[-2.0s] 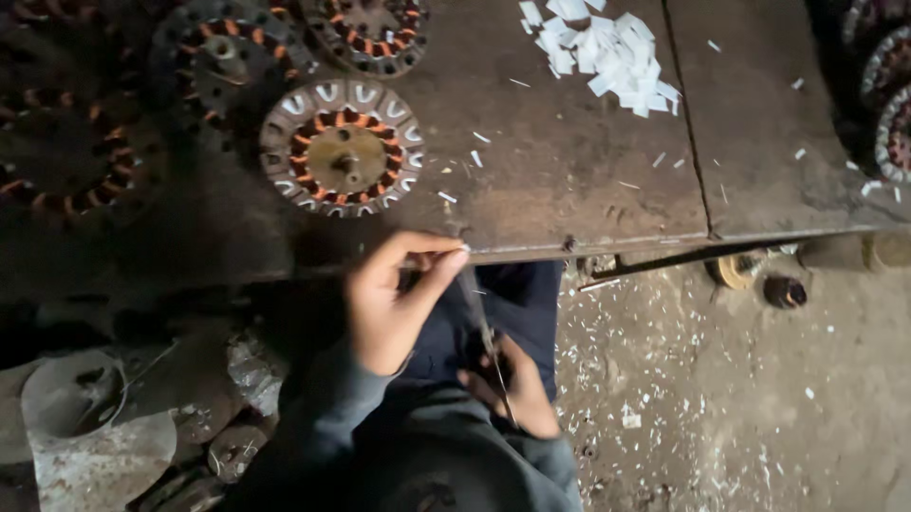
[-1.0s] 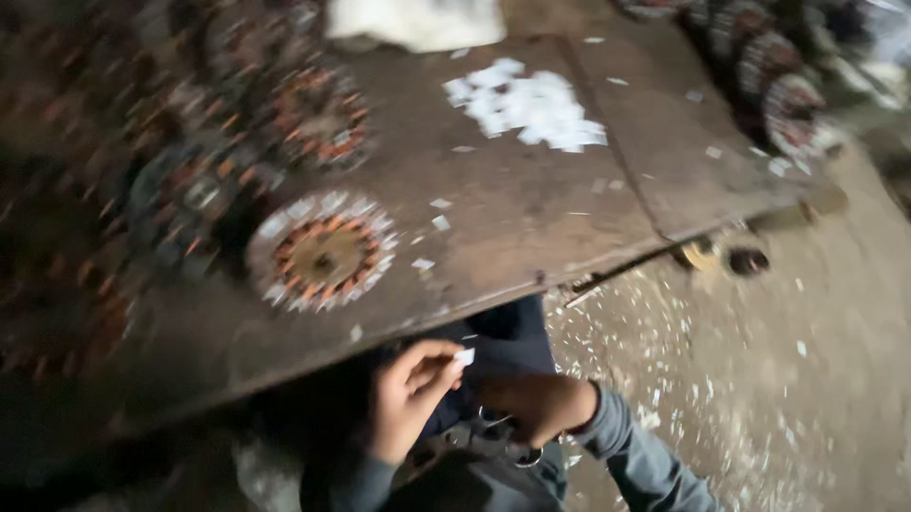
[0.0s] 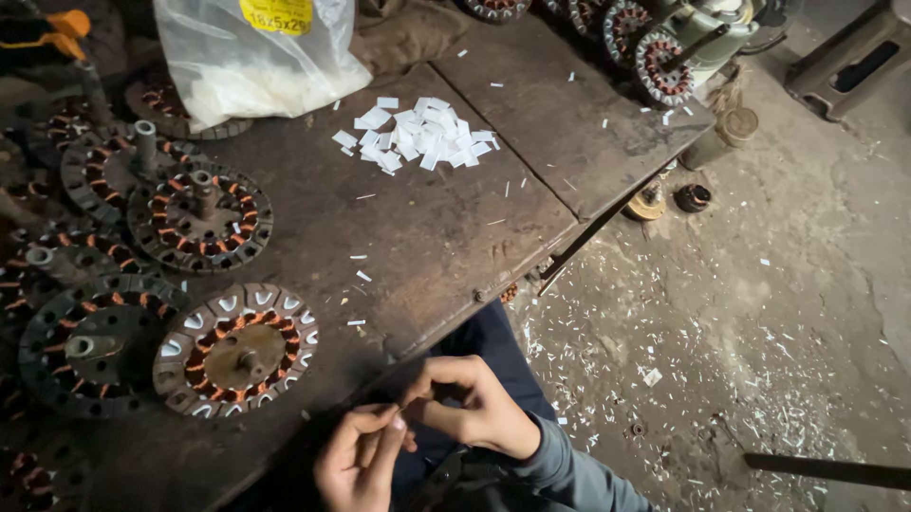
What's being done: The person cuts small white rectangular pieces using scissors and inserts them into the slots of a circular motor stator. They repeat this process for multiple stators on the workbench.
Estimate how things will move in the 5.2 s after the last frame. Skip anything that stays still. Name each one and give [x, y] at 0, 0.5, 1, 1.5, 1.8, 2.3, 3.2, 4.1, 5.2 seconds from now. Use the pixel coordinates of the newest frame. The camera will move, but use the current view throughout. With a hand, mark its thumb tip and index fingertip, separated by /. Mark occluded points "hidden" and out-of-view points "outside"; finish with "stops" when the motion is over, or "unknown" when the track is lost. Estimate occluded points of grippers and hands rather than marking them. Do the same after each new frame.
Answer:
large metal scissors: [444, 476] [444, 476] [444, 476] [444, 476] [444, 476] [444, 476] [444, 476] [445, 447] [454, 381]
round stator with white-lined slots: [236, 351] [236, 351] [242, 328] [273, 280] [303, 303] [324, 305] [347, 338] [244, 308] [244, 308]
small white paper piece: [400, 412] [373, 430] [299, 345] [312, 298] [320, 270] [335, 287] [360, 315] hidden hidden
left hand: [396, 422]/[393, 419] [365, 433]/[346, 447] [212, 349]/[144, 335] [263, 293]/[208, 248] [313, 327]/[281, 291] [323, 328]/[308, 293] [355, 342]/[328, 325] [331, 258]/[328, 229] [408, 298]/[406, 284]
right hand: [411, 409]/[410, 411] [384, 444]/[377, 429] [318, 350]/[313, 339] [263, 269]/[275, 261] [319, 313]/[322, 303] [352, 304]/[366, 286] [370, 321]/[371, 299] [504, 429]/[479, 411] [460, 429]/[442, 397]

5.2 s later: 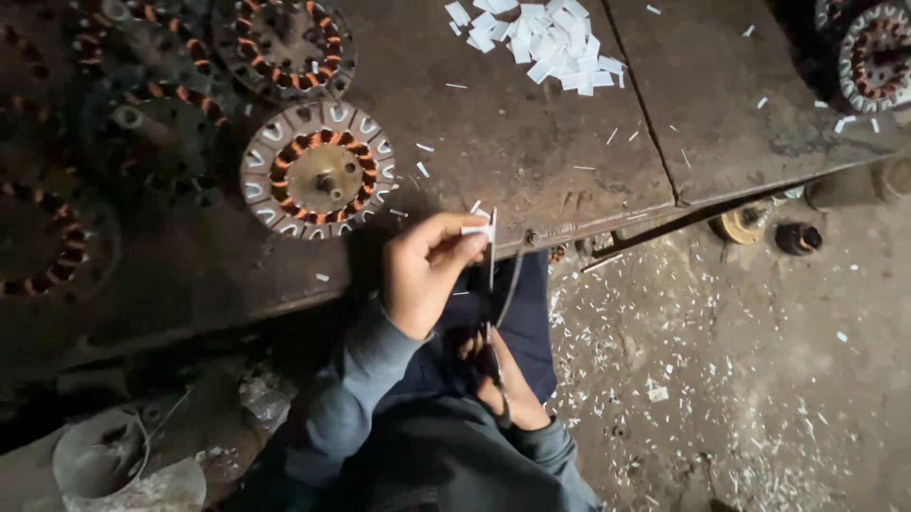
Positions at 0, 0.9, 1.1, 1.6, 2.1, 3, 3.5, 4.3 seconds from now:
large metal scissors: [488, 334] [485, 311] [489, 307] [507, 348] [479, 365] stops
round stator with white-lined slots: [319, 171] [319, 171] [319, 171] [319, 171] [319, 171] [319, 171] [327, 199] [334, 206]
small white paper piece: [477, 230] [487, 240] [494, 245] [494, 278] [494, 314] [380, 313] hidden hidden
left hand: [479, 235]/[482, 219] [480, 249]/[482, 238] [479, 249]/[488, 235] [443, 274]/[437, 260] [476, 321]/[478, 307] [392, 305]/[382, 299] [294, 185]/[274, 142] [325, 230]/[316, 193]
right hand: [477, 383]/[467, 343] [460, 320]/[463, 309] [455, 316]/[468, 303] [497, 380]/[513, 347] [498, 338]/[500, 320] [390, 333]/[392, 322] [340, 161]/[344, 151] [369, 210]/[385, 195]

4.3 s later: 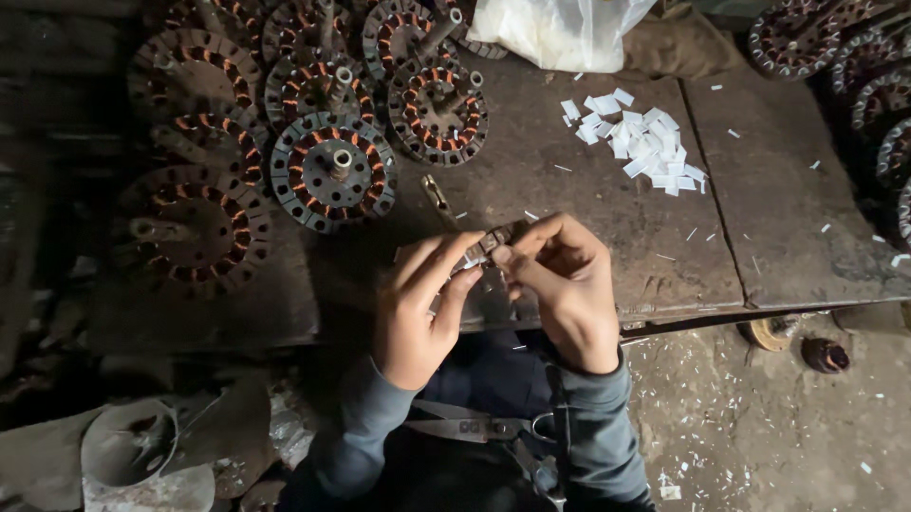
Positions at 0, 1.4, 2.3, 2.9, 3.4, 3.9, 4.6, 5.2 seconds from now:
round stator with white-lined slots: [487, 247] [497, 290] [767, 133] [845, 71] [810, 68] [815, 61] stops
grey stator with copper windings: [438, 112] [438, 112] [438, 112] [438, 112] [438, 112] [438, 112] [444, 75] [477, 222]
left hand: [474, 266]/[477, 235] [486, 309]/[497, 282] [500, 289]/[476, 230] [462, 279]/[440, 233] [469, 265]/[448, 224] [466, 204]/[458, 185] [465, 50]/[454, 39] [464, 169]/[469, 186]
right hand: [503, 256]/[519, 246] [507, 311]/[523, 281] [808, 113]/[800, 121] [888, 55]/[886, 80] [859, 42]/[873, 62] [763, 266]/[759, 244] [526, 345]/[522, 339] [530, 342]/[525, 338]

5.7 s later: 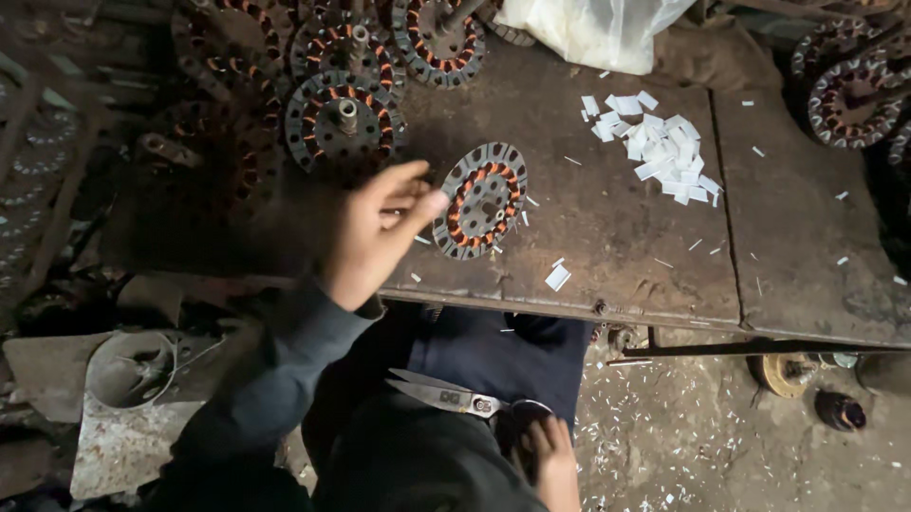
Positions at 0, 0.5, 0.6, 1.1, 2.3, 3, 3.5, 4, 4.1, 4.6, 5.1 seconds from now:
large metal scissors: [481, 405] [500, 418] [525, 431] [518, 358] [503, 370] [512, 375] [460, 396] stops
grey stator with copper windings: [480, 201] [480, 201] [480, 201] [480, 201] [480, 201] [480, 201] [480, 201] [480, 201] [480, 201] [477, 219] [495, 245]
small white paper piece: [558, 277] [558, 277] [558, 277] [537, 262] [539, 272] [517, 286] [497, 324] [500, 323] [500, 330] [493, 234] [508, 263]
left hand: [434, 194]/[433, 171] [460, 211]/[461, 183] [519, 274]/[531, 236] [529, 264]/[536, 256] [532, 274]/[534, 265] [513, 289]/[511, 277] [480, 319]/[488, 305] [480, 326]/[466, 326] [481, 327]/[461, 327] [443, 240]/[427, 218] [459, 269]/[466, 226]
right hand: [522, 449]/[538, 416] [547, 460]/[531, 433] [554, 470]/[545, 448] [493, 395]/[506, 362] [475, 375]/[484, 378] [484, 396]/[497, 388] [508, 381]/[516, 353] [500, 326]/[497, 320] [498, 324]/[496, 317] [485, 244]/[493, 236] [498, 258]/[507, 244]

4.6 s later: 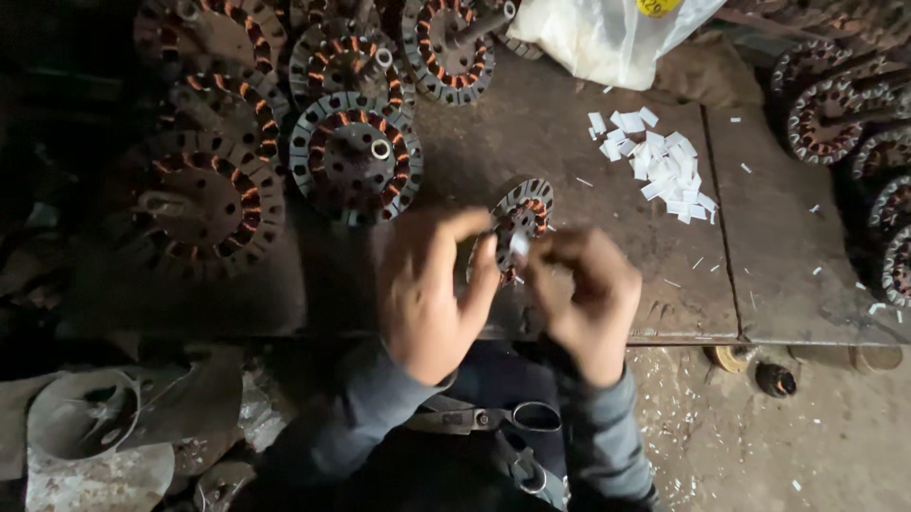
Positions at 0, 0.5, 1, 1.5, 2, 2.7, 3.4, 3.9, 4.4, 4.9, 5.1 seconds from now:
large metal scissors: [481, 420] [481, 420] [481, 420] [481, 420] [481, 420] [472, 408] [555, 404] [528, 367] [511, 362] [508, 358] [518, 352]
grey stator with copper windings: [512, 230] [524, 255] [527, 296] [539, 290] [450, 214] [423, 174] stops
pile of white paper pieces: [658, 166] [658, 166] [658, 166] [658, 166] [658, 166] [637, 146] [648, 198] [653, 184] stops
small white paper piece: [520, 245] [533, 270] [547, 295] [547, 285] [468, 172] [438, 129] stops
small white paper piece: hidden hidden hidden hidden hidden hidden hidden [557, 259] [535, 271] stops
left hand: [491, 256]/[477, 232] [500, 284]/[513, 241] [533, 307]/[531, 269] [532, 297]/[531, 257] [466, 156]/[465, 142] [659, 185]/[659, 126] [631, 191]/[632, 183] [546, 267]/[546, 253] [531, 282]/[531, 268] stops
right hand: [529, 259]/[538, 251] [543, 274]/[554, 261] [555, 302]/[568, 271] [552, 302]/[580, 270] [532, 441]/[523, 410] [492, 454]/[504, 400] [502, 424]/[519, 436] [509, 409]/[486, 385] [467, 370]/[484, 376] [473, 370]/[480, 371] [478, 358]/[492, 365]

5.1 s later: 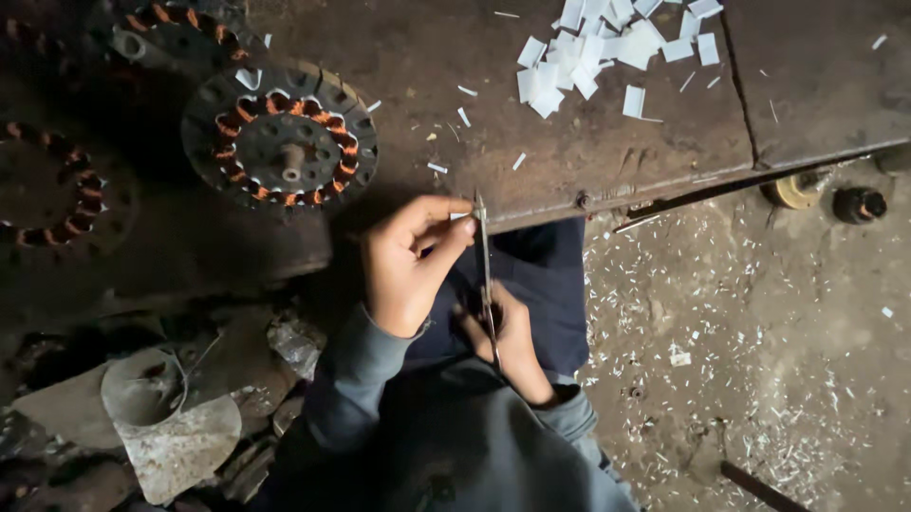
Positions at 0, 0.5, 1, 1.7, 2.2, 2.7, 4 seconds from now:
large metal scissors: [487, 299] [507, 294] [521, 283] [533, 290] [535, 293] [528, 289] [548, 277]
small white paper piece: [461, 215] hidden hidden [458, 171] stops
small white paper piece: hidden hidden hidden [534, 233] [545, 238] hidden [439, 165]
left hand: [468, 224]/[467, 207] [445, 168]/[455, 145] [527, 75]/[536, 65] [526, 245]/[537, 224] [528, 250]/[532, 237] [474, 151]/[467, 150] [545, 228]/[558, 209]
right hand: [461, 306]/[477, 311] [469, 297]/[491, 314] [485, 295]/[493, 293] [479, 299]/[516, 257] [509, 305]/[522, 309] [490, 300]/[502, 310] [501, 288]/[531, 270]

